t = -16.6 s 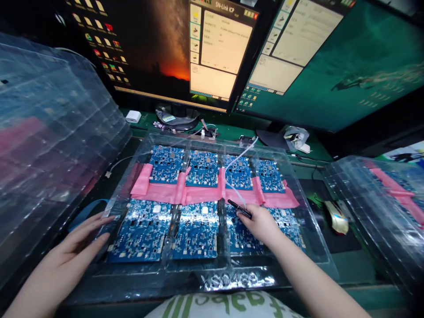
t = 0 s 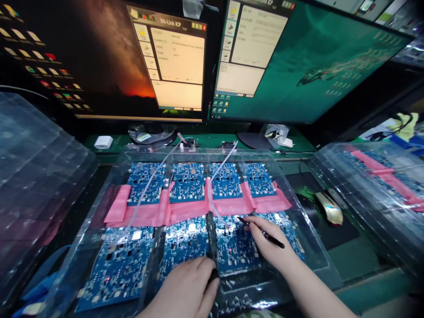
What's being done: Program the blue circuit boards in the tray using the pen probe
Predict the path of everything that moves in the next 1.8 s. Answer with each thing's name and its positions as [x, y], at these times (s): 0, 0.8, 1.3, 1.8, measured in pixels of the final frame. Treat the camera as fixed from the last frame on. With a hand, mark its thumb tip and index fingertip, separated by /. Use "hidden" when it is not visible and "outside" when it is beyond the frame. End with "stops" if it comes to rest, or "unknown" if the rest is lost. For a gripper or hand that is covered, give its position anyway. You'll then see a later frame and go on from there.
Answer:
black marker pen: [264, 234] [258, 261] [244, 283] [212, 276]
black pen cap: [213, 275] [203, 264] [212, 294] [191, 284]
left hand: [215, 281]/[216, 281] [203, 270]/[209, 258] unknown
right hand: [252, 225]/[243, 220] [252, 248]/[239, 257] [229, 265]/[209, 263] [241, 237]/[237, 226]

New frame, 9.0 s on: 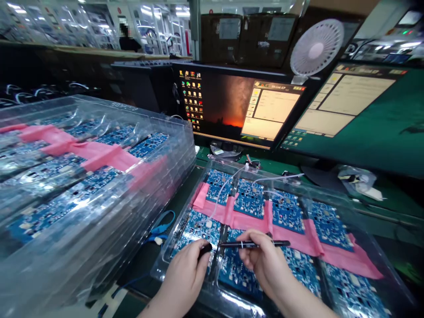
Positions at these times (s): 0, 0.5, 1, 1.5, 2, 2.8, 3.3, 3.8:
black marker pen: [255, 244] [247, 274] [229, 256] hidden hidden [230, 235] stops
black pen cap: [206, 249] [221, 276] [217, 242] hidden hidden [225, 212] stops
white programming cable with connector: [219, 194] [219, 194] [219, 194] [221, 188] [223, 189] [217, 153] stops
right hand: [249, 233]/[239, 241] [239, 253]/[217, 246] [212, 258]/[207, 239] [201, 257]/[206, 255] [197, 263]/[205, 256] [226, 233]/[219, 217] stops

